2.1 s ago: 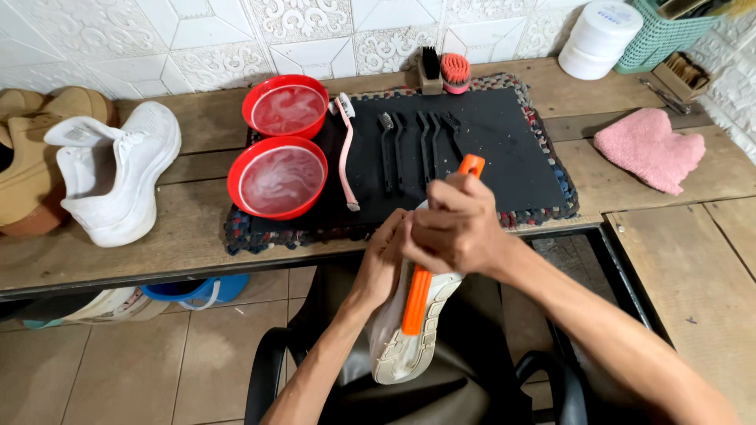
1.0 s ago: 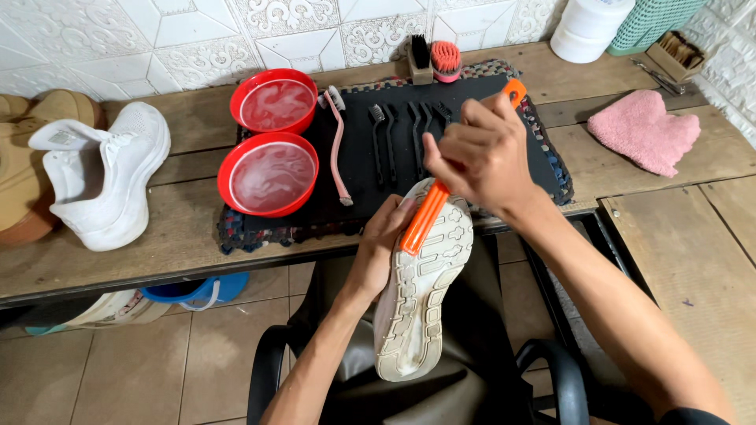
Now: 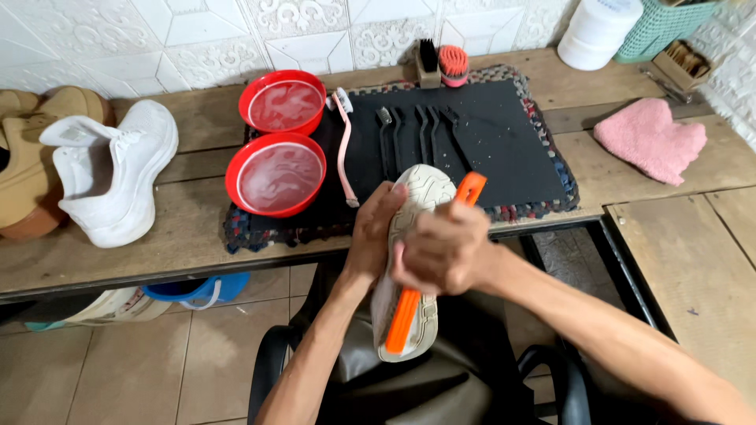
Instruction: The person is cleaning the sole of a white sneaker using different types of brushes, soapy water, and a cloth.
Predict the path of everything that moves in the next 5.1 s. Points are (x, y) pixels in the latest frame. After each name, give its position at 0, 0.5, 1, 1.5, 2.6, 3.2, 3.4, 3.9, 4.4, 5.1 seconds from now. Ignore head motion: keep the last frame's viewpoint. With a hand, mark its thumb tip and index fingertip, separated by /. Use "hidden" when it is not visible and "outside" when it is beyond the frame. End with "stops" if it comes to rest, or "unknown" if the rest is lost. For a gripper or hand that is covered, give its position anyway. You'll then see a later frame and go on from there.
white sneaker with cream sole: (409, 266) (424, 241) (416, 246) (416, 270) (411, 240) (415, 234) (414, 245) (414, 258) (415, 242) (422, 266)
orange long-handled brush: (428, 262) (476, 174) (459, 208) (441, 245) (449, 248) (435, 279) (478, 203) (476, 212) (437, 268) (487, 171)
left hand: (401, 186)/(403, 213) (406, 155)/(408, 186) (409, 158)/(416, 190) (423, 179)/(426, 204) (394, 170)/(404, 182) (400, 174)/(413, 188) (401, 163)/(410, 183) (402, 181)/(417, 197) (409, 174)/(409, 204) (414, 185)/(416, 209)
right hand: (398, 244)/(423, 265) (460, 136)/(481, 173) (436, 180)/(459, 210) (413, 226)/(435, 253) (433, 218)/(452, 249) (412, 259)/(428, 280) (458, 171)/(474, 199) (451, 188)/(477, 213) (413, 250)/(430, 272) (467, 140)/(484, 180)

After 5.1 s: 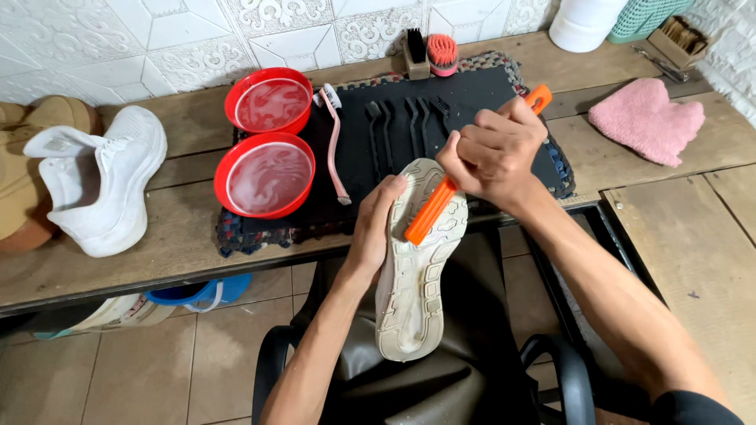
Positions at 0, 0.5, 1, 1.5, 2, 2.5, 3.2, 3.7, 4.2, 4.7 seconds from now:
white sneaker with cream sole: (416, 262) (406, 248) (401, 254) (402, 256) (402, 257) (380, 243) (384, 248) (386, 249) (387, 246) (405, 238)
orange long-handled brush: (471, 165) (427, 253) (527, 95) (487, 123) stops
long black detail brush: (445, 116) (445, 116) (445, 116) (445, 116) (336, 82) (245, 94) (226, 165) (239, 145) (363, 255) (389, 295)
left hand: (405, 180)/(408, 204) (393, 181)/(404, 200) (363, 175)/(396, 173) (372, 179)/(383, 170) (367, 184)/(371, 203) (349, 172)/(348, 197) (356, 173)/(361, 198) (359, 173)/(366, 198) (365, 171)/(362, 197) (377, 164)/(391, 172)
right hand: (456, 132)/(475, 172) (408, 233)/(430, 252) (529, 103)/(537, 97) (478, 123)/(495, 112) (391, 78)/(390, 77) (295, 76)/(308, 86) (316, 131)/(315, 134) (330, 122)/(328, 124) (396, 266)/(406, 228) (406, 303)/(433, 278)

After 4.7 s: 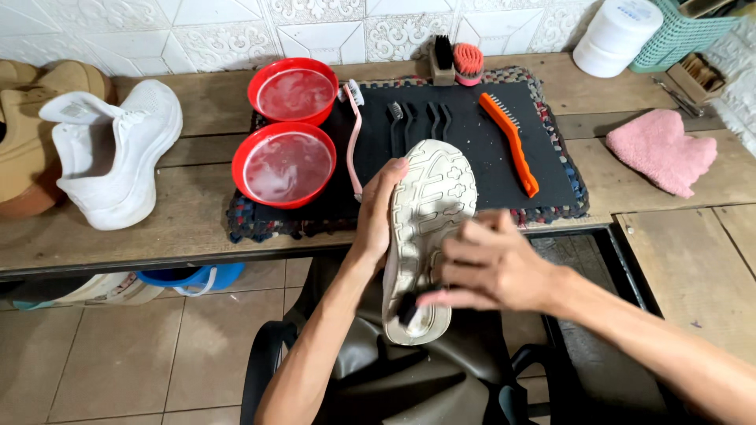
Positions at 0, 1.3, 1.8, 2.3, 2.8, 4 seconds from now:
white sneaker with cream sole: (423, 242) (425, 238) (430, 238) (429, 250) (432, 256) (425, 244)
long black detail brush: (418, 297) (419, 292) (419, 291) (427, 282) (432, 253) (427, 279)
left hand: (403, 166)/(415, 175) (407, 162)/(412, 184) (415, 163)/(419, 187) (428, 175)/(430, 200) (435, 183)/(440, 207) (403, 166)/(411, 183)
right hand: (426, 307)/(453, 285) (430, 299)/(463, 285) (427, 300)/(463, 282) (433, 288)/(467, 271) (437, 254)/(474, 241) (440, 285)/(475, 269)

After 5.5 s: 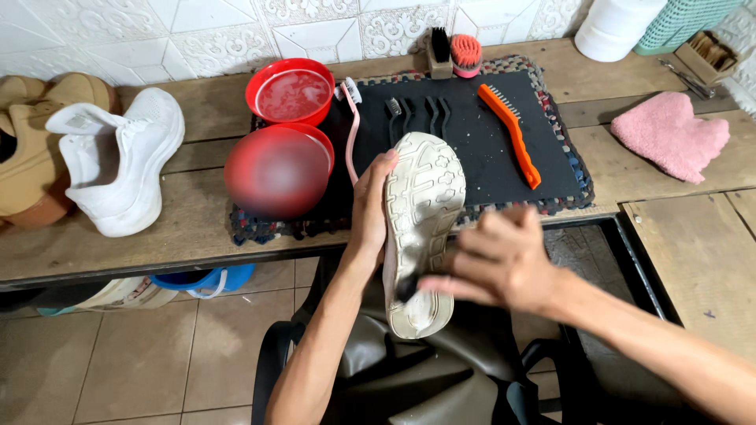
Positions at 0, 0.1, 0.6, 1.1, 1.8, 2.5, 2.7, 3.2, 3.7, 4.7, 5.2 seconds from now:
white sneaker with cream sole: (421, 236) (420, 236) (419, 236) (422, 246) (418, 256) (411, 233) (413, 233) (416, 242) (422, 256) (409, 260) (424, 256)
long black detail brush: (415, 283) (409, 294) (410, 286) (411, 283) (411, 248) (406, 293) (418, 262) (419, 251) (416, 217) (474, 86) (505, 134)
pink cloth: (670, 135) (670, 135) (670, 135) (670, 135) (670, 135) (670, 135) (670, 135) (670, 135) (670, 135) (670, 135) (672, 115)
left hand: (393, 159)/(402, 174) (394, 160)/(403, 174) (392, 157)/(397, 183) (408, 170)/(417, 198) (411, 181)/(420, 200) (371, 155)/(382, 160) (373, 157)/(384, 153) (392, 165)/(403, 175) (411, 176)/(418, 196) (379, 180)/(375, 211) (396, 175)/(420, 185)
right hand: (425, 287)/(462, 272) (419, 299)/(455, 282) (420, 287)/(456, 275) (418, 287)/(462, 273) (419, 256)/(455, 240) (426, 297)/(458, 281) (436, 265)/(469, 251) (434, 261)/(472, 243) (437, 219)/(474, 203) (485, 113)/(493, 121) (662, 138)/(682, 130)

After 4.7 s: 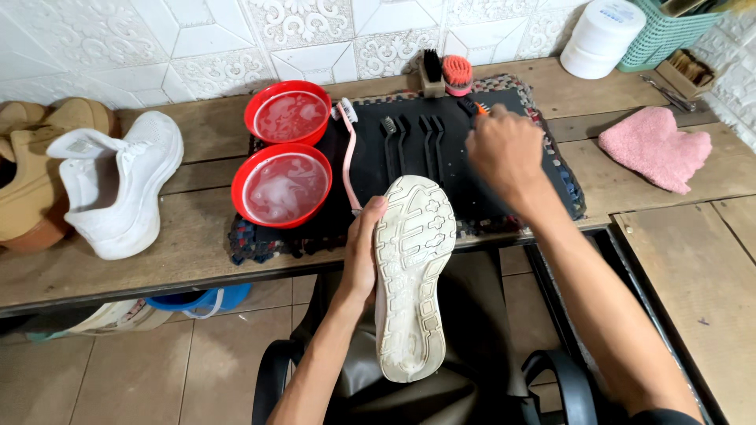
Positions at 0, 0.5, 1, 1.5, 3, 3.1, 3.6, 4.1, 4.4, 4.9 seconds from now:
white sneaker with cream sole: (411, 277) (425, 272) (438, 270) (432, 309) (432, 256) (432, 261) (418, 249) (425, 222) (425, 264) (420, 223)
long black detail brush: (470, 112) (492, 157) stops
pink cloth: (654, 148) (658, 133) (614, 233) (495, 228) (607, 243) (569, 228) (521, 309) (442, 291) (548, 316) (425, 272)
left hand: (380, 199)/(377, 230) (395, 194)/(419, 203) (413, 187)/(429, 203) (401, 200)/(411, 183) (400, 182)/(403, 208) (407, 179)/(412, 210) (387, 181)/(378, 213) (412, 227)/(394, 191) (403, 191)/(407, 215) (382, 192)/(400, 198)
right hand: (480, 132)/(488, 139) (651, 153)/(669, 145) (622, 188)/(629, 230) (459, 276)/(441, 250) (596, 248)/(578, 239) (501, 257)/(475, 249) (515, 274)/(498, 282) (428, 352)/(404, 323) (529, 283)/(526, 290) (415, 312)/(408, 300)

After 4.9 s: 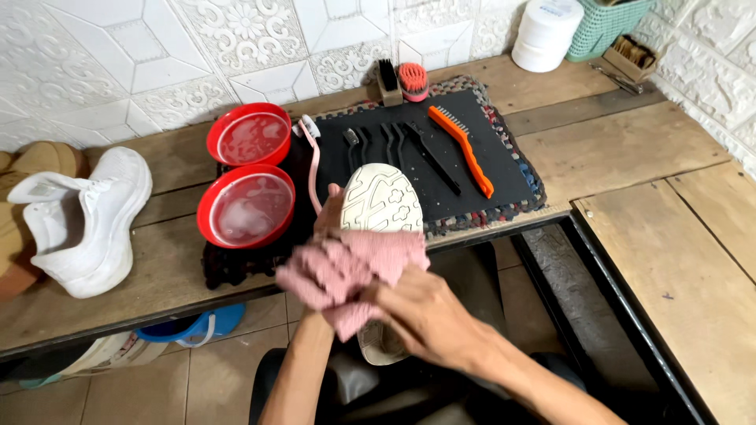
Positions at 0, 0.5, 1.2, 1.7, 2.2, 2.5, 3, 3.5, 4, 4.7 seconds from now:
white sneaker with cream sole: (382, 227) (390, 255) (383, 247) (387, 271) (378, 244) (393, 272) (380, 244) (390, 286) (364, 243) (403, 274)
pink cloth: (348, 274) (499, 143) (459, 288) (371, 228) (494, 278) (383, 164) (442, 322) (371, 217) (443, 344) (409, 167)
left hand: (341, 201)/(359, 204) (343, 187)/(353, 221) (334, 182)/(356, 199) (342, 175)/(363, 168) (329, 169)/(351, 197) (358, 198)/(355, 181) (336, 182)/(358, 176) (345, 205)/(351, 200) (302, 182)/(339, 183) (360, 203)/(373, 226)
right hand: (370, 314)/(366, 303) (516, 139)/(507, 129) (477, 256)/(488, 278) (390, 271)/(380, 261) (500, 236)/(500, 249) (379, 213)/(358, 207) (455, 295)/(449, 297) (384, 269)/(379, 263) (452, 307)/(470, 331) (409, 200)/(388, 174)

